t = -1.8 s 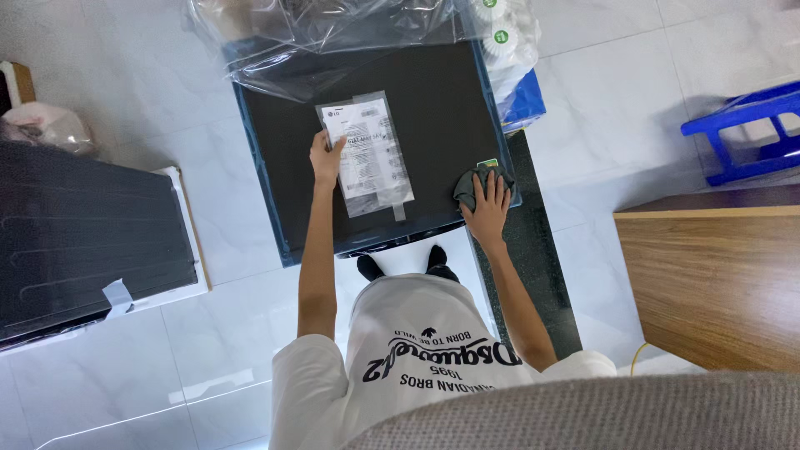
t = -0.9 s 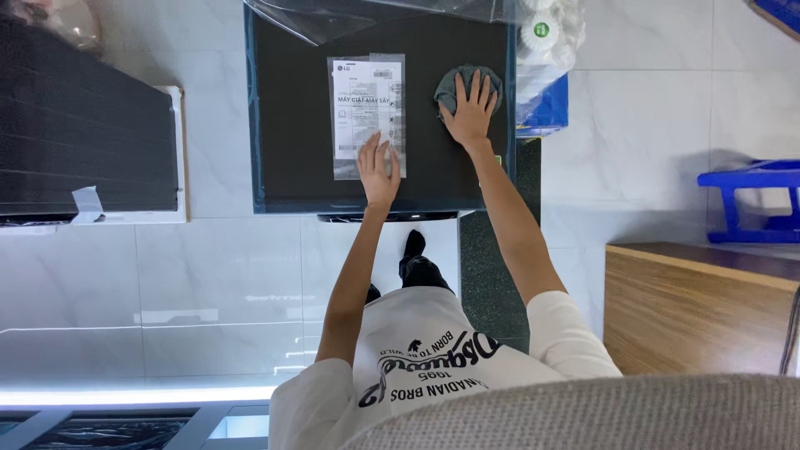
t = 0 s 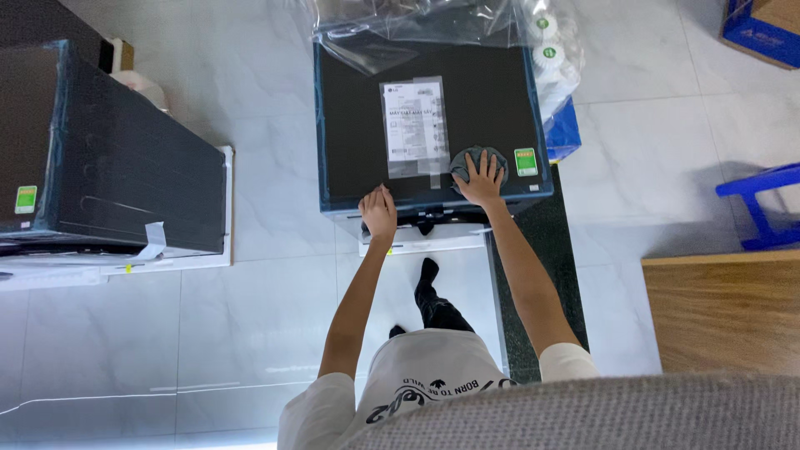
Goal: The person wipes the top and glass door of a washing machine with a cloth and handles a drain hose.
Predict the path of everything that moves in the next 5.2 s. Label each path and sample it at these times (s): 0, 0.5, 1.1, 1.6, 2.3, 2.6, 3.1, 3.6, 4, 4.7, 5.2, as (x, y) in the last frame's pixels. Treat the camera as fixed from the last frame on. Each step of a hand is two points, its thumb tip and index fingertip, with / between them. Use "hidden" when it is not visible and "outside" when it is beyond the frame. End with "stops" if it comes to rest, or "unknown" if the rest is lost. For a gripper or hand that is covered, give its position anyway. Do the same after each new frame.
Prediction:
dark grey cleaning cloth: (479, 169) (472, 81) (470, 118) (488, 155) (514, 179) (519, 168) (430, 202) (357, 175) (351, 113) (341, 105) (355, 193)
left hand: (387, 188)/(385, 185) (371, 158)/(356, 146) (369, 158)/(353, 147) (369, 156)/(355, 144) (366, 156)/(355, 144) (367, 157)/(355, 144) (357, 167)/(355, 155) (328, 165)/(322, 151) (330, 168)/(326, 159) (328, 167)/(326, 169) (317, 157)/(323, 160)
right hand: (451, 175)/(464, 150) (445, 84)/(460, 62) (445, 125)/(459, 99) (463, 161)/(479, 134) (490, 185)/(513, 162) (496, 170)/(517, 149) (416, 208)/(423, 190) (341, 193)/(340, 165) (327, 128)/(332, 100) (319, 122)/(325, 90) (339, 212)/(339, 180)

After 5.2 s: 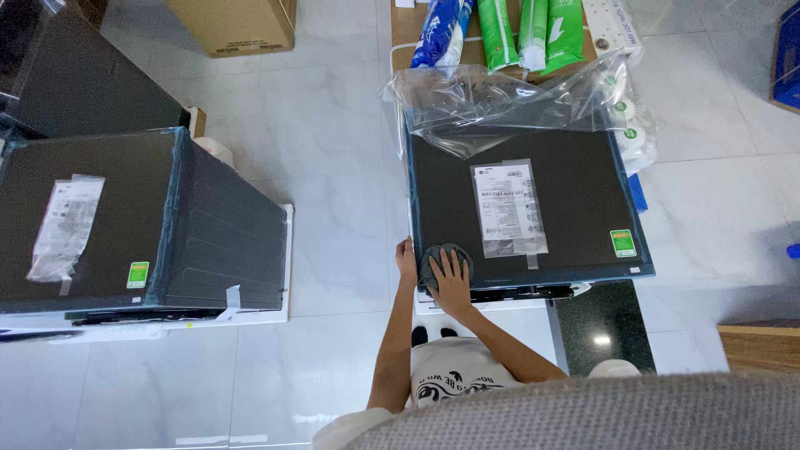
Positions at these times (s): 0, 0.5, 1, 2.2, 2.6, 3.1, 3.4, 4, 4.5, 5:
dark grey cleaning cloth: (446, 266) (435, 169) (444, 242) (601, 228) (593, 177) (570, 213) (563, 157) (594, 212) (580, 160) (555, 143)
left hand: (407, 231)/(409, 231) (418, 222)/(409, 233) (406, 226)/(407, 225) (559, 204)/(548, 188) (551, 207)/(546, 196) (488, 195)/(478, 185) (483, 197)/(475, 190) (479, 181)/(471, 177) (479, 178)/(474, 173) (478, 176)/(472, 170)
right hand: (429, 284)/(431, 254) (411, 184)/(416, 154) (429, 262)/(428, 237) (578, 242)/(594, 212) (570, 186)/(582, 158) (553, 234)/(560, 204) (545, 171)/(551, 142) (576, 230)/(588, 201) (558, 169)/(570, 141) (536, 159)/(542, 130)

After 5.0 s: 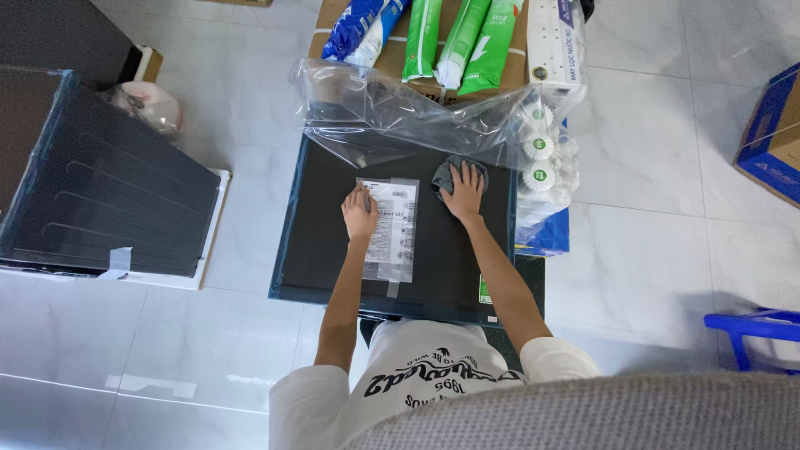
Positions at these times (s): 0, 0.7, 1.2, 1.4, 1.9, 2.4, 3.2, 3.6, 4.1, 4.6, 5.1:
dark grey cleaning cloth: (460, 177) (484, 239) (485, 277) (487, 283) (474, 307) (473, 307) (484, 232) (449, 193) (488, 237) (410, 303) (331, 247)
left hand: (371, 195)/(368, 188) (380, 196)/(370, 183) (446, 273)/(443, 258) (444, 275)/(445, 263) (437, 316)/(438, 293) (370, 298)/(364, 276) (324, 249)/(317, 228) (323, 255)/(316, 234) (323, 254)/(315, 236) (299, 243)/(290, 232) (300, 242)/(298, 234)
right hand: (439, 189)/(449, 161) (463, 250)/(479, 227) (463, 281)/(480, 256) (465, 289)/(481, 264) (455, 318)/(468, 293) (453, 315)/(464, 292) (462, 235)/(479, 209) (432, 200)/(440, 174) (467, 242)/(486, 221) (396, 306)/(412, 290) (316, 261)/(321, 238)

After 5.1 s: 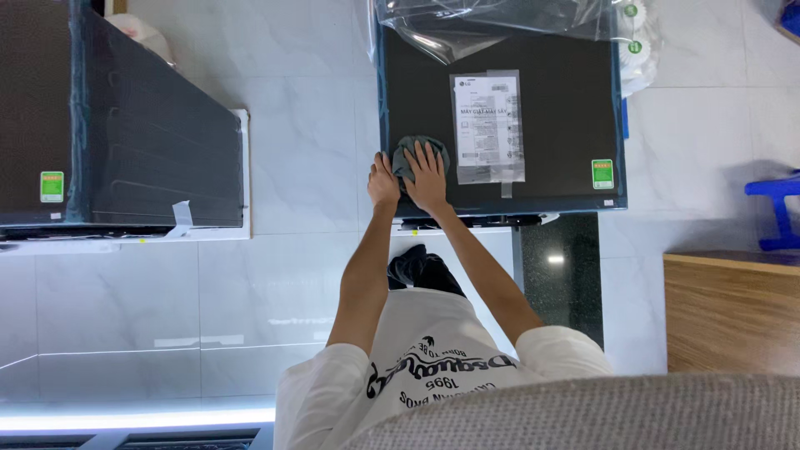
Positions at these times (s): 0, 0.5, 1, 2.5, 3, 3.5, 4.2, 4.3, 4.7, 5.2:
dark grey cleaning cloth: (420, 159) (397, 59) (397, 104) (394, 49) (401, 88) (408, 174) (495, 207) (520, 201) (589, 156) (581, 132)
left hand: (387, 159)/(378, 152) (387, 163)/(381, 160) (387, 159)/(381, 160) (389, 140)/(381, 153) (385, 138)/(381, 150) (388, 167)/(375, 144) (414, 178)/(410, 159) (421, 167)/(411, 156) (422, 164)/(412, 159) (419, 163)/(405, 160)
right hand: (406, 177)/(408, 151) (384, 81)/(388, 47) (377, 122)/(379, 87) (376, 59)/(383, 21) (380, 104)/(386, 71) (393, 189)/(393, 162) (478, 212)/(488, 190) (501, 207)/(515, 185) (564, 164)/(588, 136) (554, 140)/(577, 114)

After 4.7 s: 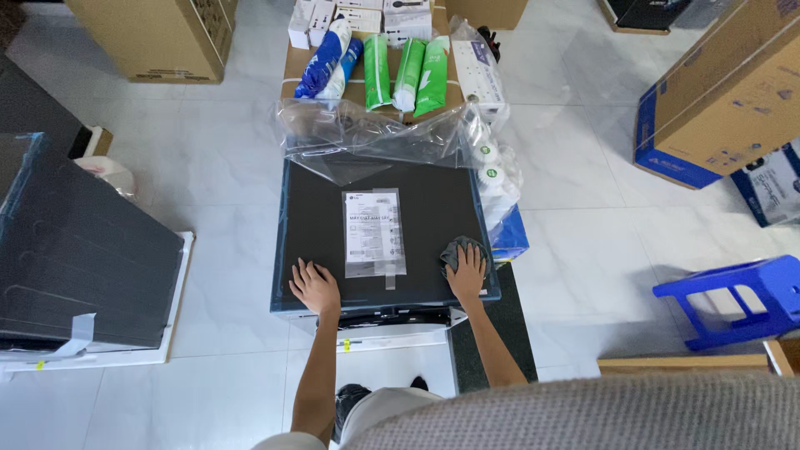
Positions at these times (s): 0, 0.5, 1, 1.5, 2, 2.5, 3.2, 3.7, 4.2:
dark grey cleaning cloth: (464, 255) (455, 236) (459, 270) (466, 241) (465, 279) (472, 268) (424, 195) (455, 198) (412, 272)
left hand: (317, 264)/(310, 260) (313, 263)/(302, 262) (313, 261)/(303, 259) (312, 261)/(302, 258) (311, 259)/(301, 257) (313, 260)/(305, 260) (308, 272)/(304, 273) (311, 272)/(307, 273) (297, 269)/(305, 268)
right hand: (445, 262)/(460, 239) (435, 243)/(449, 222) (443, 284)/(453, 259) (449, 250)/(459, 227) (447, 293)/(459, 269) (454, 277)/(466, 253) (406, 208)/(413, 184) (441, 206)/(451, 184) (405, 276)/(415, 262)

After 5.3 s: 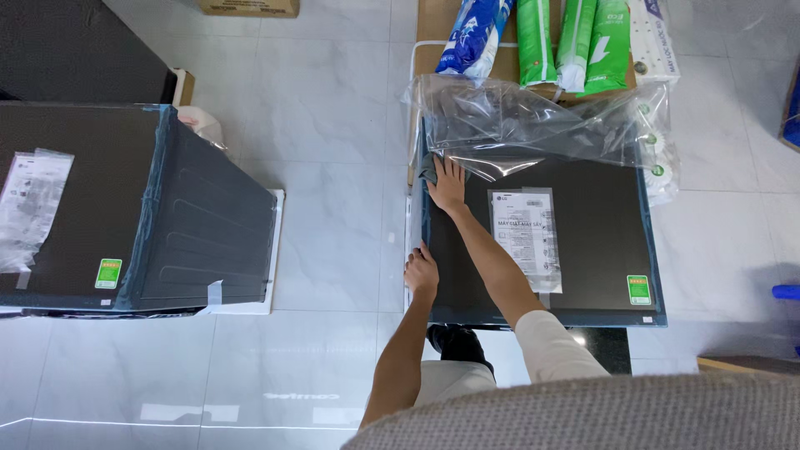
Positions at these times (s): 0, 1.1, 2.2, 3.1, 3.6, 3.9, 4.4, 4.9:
dark grey cleaning cloth: (436, 170) (539, 312) (631, 254) (612, 167) (622, 265) (624, 289) (578, 200) (606, 208)
left hand: (423, 243)/(420, 253) (486, 277)/(479, 268) (585, 248)/(577, 238) (590, 210)/(581, 192) (598, 233)/(590, 217) (600, 260)/(592, 243) (555, 254)/(538, 239) (550, 252)/(536, 238)
right hand: (425, 179)/(435, 151) (516, 329)/(530, 302) (604, 262)/(627, 235) (593, 169)/(612, 140) (599, 280)/(618, 250) (602, 304)/(620, 274) (552, 211)/(565, 179) (581, 218)/(597, 189)

